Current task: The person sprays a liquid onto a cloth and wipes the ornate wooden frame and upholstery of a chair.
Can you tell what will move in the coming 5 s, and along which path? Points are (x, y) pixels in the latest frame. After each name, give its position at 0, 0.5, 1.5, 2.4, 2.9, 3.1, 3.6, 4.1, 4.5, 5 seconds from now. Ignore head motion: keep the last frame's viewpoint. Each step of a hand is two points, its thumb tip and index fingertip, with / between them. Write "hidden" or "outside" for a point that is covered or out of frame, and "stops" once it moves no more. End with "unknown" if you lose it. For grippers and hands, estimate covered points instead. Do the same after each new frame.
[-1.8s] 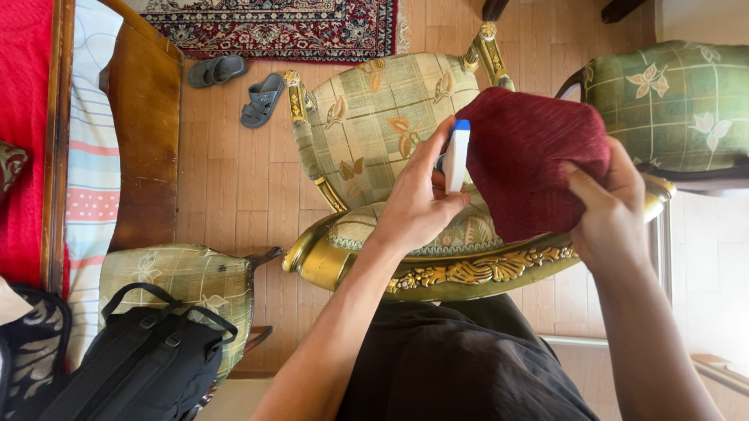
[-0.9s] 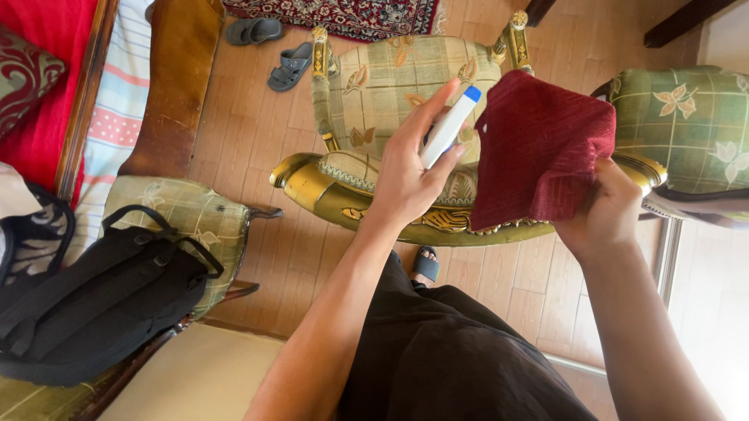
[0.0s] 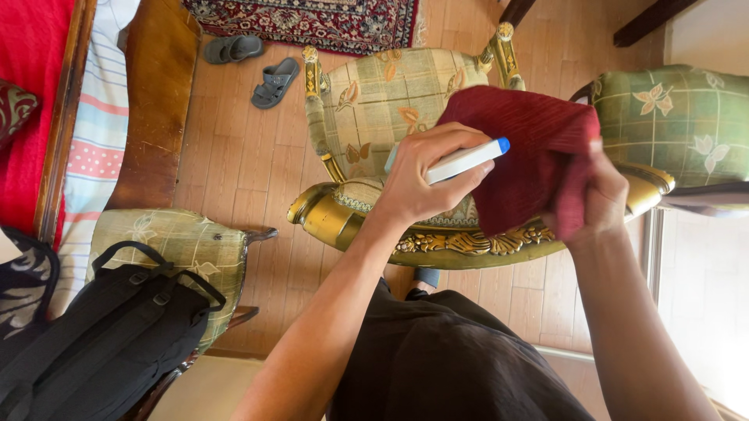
white spray bottle with blue nozzle: (459, 164) (462, 176) (463, 182) (466, 178) (467, 178) (461, 169) (443, 174) (445, 175) stops
dark red cloth: (527, 152) (543, 134) (546, 129) (552, 130) (549, 136) (549, 140) (672, 160) (533, 222) (563, 213) (539, 230)
left hand: (488, 167)/(492, 148) (493, 179)/(495, 154) (505, 183)/(482, 178) (503, 179)/(491, 170) (501, 175)/(487, 168) (498, 166)/(482, 159) (479, 178)/(471, 159) (479, 175)/(470, 157) (479, 180)/(468, 163) (478, 180)/(468, 163)
right hand: (592, 139)/(558, 122) (602, 126)/(572, 109) (618, 117)/(571, 98) (619, 121)/(572, 99) (608, 128)/(567, 105) (606, 135)/(568, 112) (677, 199)/(671, 179) (519, 237)/(524, 219) (549, 238)/(554, 223) (508, 245)/(518, 230)

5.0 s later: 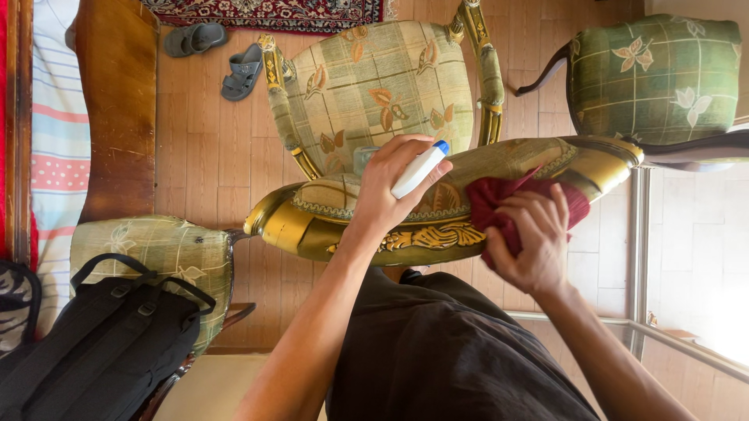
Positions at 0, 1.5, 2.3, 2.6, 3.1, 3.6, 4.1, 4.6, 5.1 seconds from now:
white spray bottle with blue nozzle: (417, 172) (417, 173) (421, 177) (427, 190) (418, 184) stops
dark red cloth: (521, 210) (542, 199) (521, 212) (555, 184) (521, 210) (578, 166) (571, 170) (613, 144) (599, 154)
left hand: (448, 168)/(438, 151) (448, 171)/(435, 158) (449, 179)/(442, 160) (431, 199)/(444, 163) (438, 189)/(437, 161) (438, 183)/(435, 159) stops
right hand: (490, 229)/(500, 213) (507, 206)/(516, 199) (484, 224)/(493, 213) (528, 199)/(538, 193) (488, 224)/(498, 212) (548, 180)/(558, 178) (546, 187)/(553, 185) (619, 128)/(619, 134) (590, 157)/(610, 146)

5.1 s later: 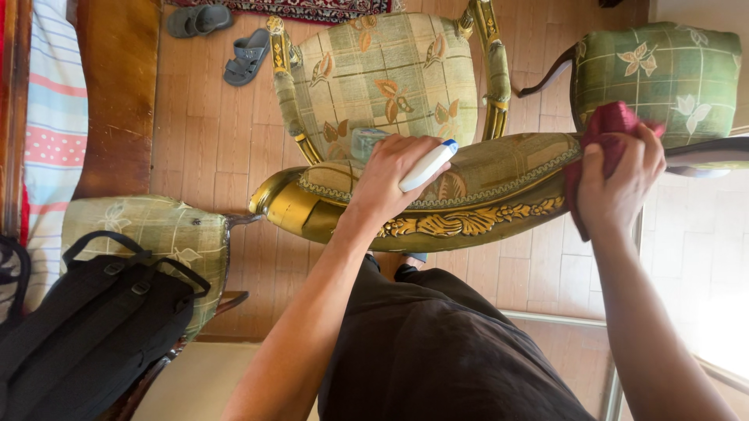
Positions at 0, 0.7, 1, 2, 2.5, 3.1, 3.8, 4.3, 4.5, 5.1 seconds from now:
dark red cloth: (606, 152) (593, 164) (538, 196) (596, 171) (515, 204) (544, 185) (590, 158) (519, 191) (583, 159) (609, 143)
right hand: (598, 154)/(617, 144) (576, 169)/(584, 167) (507, 209)/(515, 201) (555, 192)/(571, 175) (476, 238)/(489, 203) (509, 208)/(522, 196) (566, 176)/(575, 171) (488, 223)/(499, 200) (557, 173)/(570, 162) (598, 116)/(602, 131)

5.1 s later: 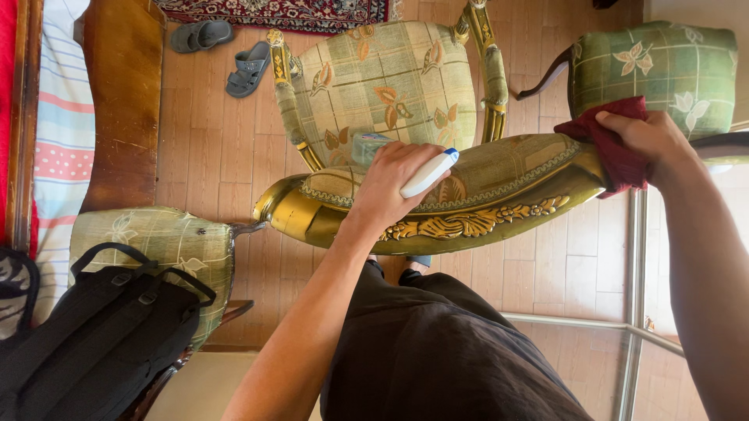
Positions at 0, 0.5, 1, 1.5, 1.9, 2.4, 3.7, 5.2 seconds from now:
white spray bottle with blue nozzle: (425, 175) (423, 173) (425, 172) (424, 172) (423, 172) (426, 171) (426, 170) (459, 165)
dark red cloth: (611, 140) (614, 144) (617, 146) (620, 141) (587, 160) (597, 154) (536, 190) (558, 127)
left hand: (448, 179)/(445, 158) (447, 176)/(445, 152) (448, 173)/(445, 150) (447, 173)/(445, 153) (447, 173)/(447, 150) (448, 174)/(448, 152) (449, 171)/(444, 152) (476, 169)/(486, 141)
right hand: (599, 114)/(603, 129) (606, 126)/(615, 132) (611, 129)/(621, 127) (609, 114)/(616, 128) (545, 163)/(573, 142) (571, 151)/(589, 132) (495, 191)/(516, 161) (636, 100)/(587, 87)

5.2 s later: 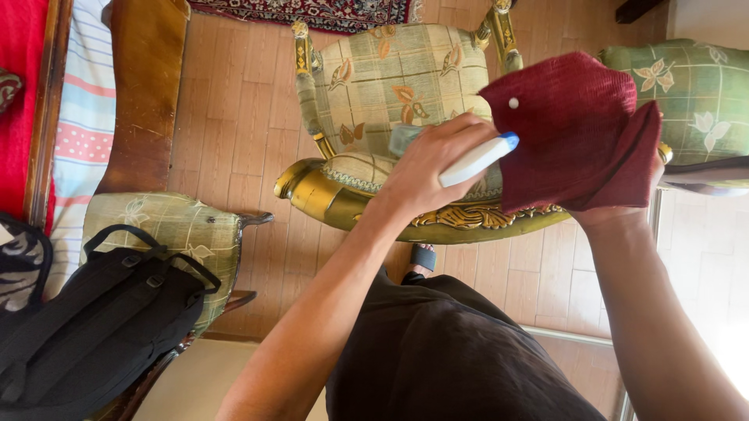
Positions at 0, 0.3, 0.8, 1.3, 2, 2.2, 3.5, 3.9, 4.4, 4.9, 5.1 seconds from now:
white spray bottle with blue nozzle: (472, 163) (491, 139) (475, 97) (466, 82) (430, 92) (456, 111) (429, 69) (459, 84) (453, 58) (472, 82) (480, 127)
dark red cloth: (573, 134) (573, 157) (539, 167) (494, 139) (524, 123) (532, 137) (516, 127) (540, 95) (520, 94) (573, 86) (572, 89)
left hand: (488, 168)/(501, 140) (520, 146)/(517, 116) (505, 99)/(499, 96) (510, 88)/(499, 86) (480, 113)/(458, 92) (489, 142)/(475, 110) (467, 78)/(452, 61) (491, 106)/(477, 88) (500, 89)/(487, 65) (516, 110)/(502, 92) (523, 140)/(494, 132)
right hand: (654, 114)/(607, 96) (649, 138)/(584, 124) (600, 112)/(544, 127) (610, 116)/(539, 137) (593, 95)/(570, 87) (582, 100)/(559, 101) (566, 118)/(565, 81) (590, 81)/(548, 62) (570, 66)/(548, 52) (595, 74)/(576, 55) (602, 78)/(571, 60)

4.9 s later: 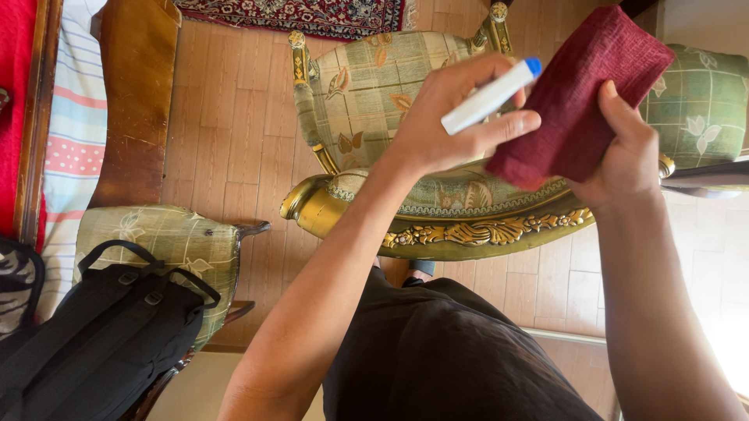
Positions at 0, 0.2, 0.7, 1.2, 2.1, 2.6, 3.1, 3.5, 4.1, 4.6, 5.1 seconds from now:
white spray bottle with blue nozzle: (485, 101) (490, 142) (488, 139) (467, 155) (448, 172) (470, 162) (464, 166) (455, 167) (448, 162) stops
dark red cloth: (582, 99) (580, 101) (564, 123) (615, 111) (600, 183) (594, 201) (626, 165) (571, 204) (585, 185) (595, 178) (619, 165)
left hand: (530, 129)/(514, 110) (536, 156)/(503, 146) (529, 141)/(499, 145) (487, 160)/(489, 139) (458, 183)/(458, 144) (478, 181)/(482, 141) (485, 171)/(483, 151) (469, 175)/(472, 152) (465, 168)/(467, 143) (460, 170)/(465, 142) (461, 163)/(462, 139)
right hand: (604, 88)/(583, 69) (611, 91)/(578, 73) (617, 107)/(564, 86) (656, 104)/(608, 78) (557, 217)/(570, 188) (551, 245)/(558, 209) (587, 190)/(600, 185) (539, 247)/(542, 216) (542, 203)/(552, 202) (552, 190)/(564, 184) (572, 185)/(589, 158)

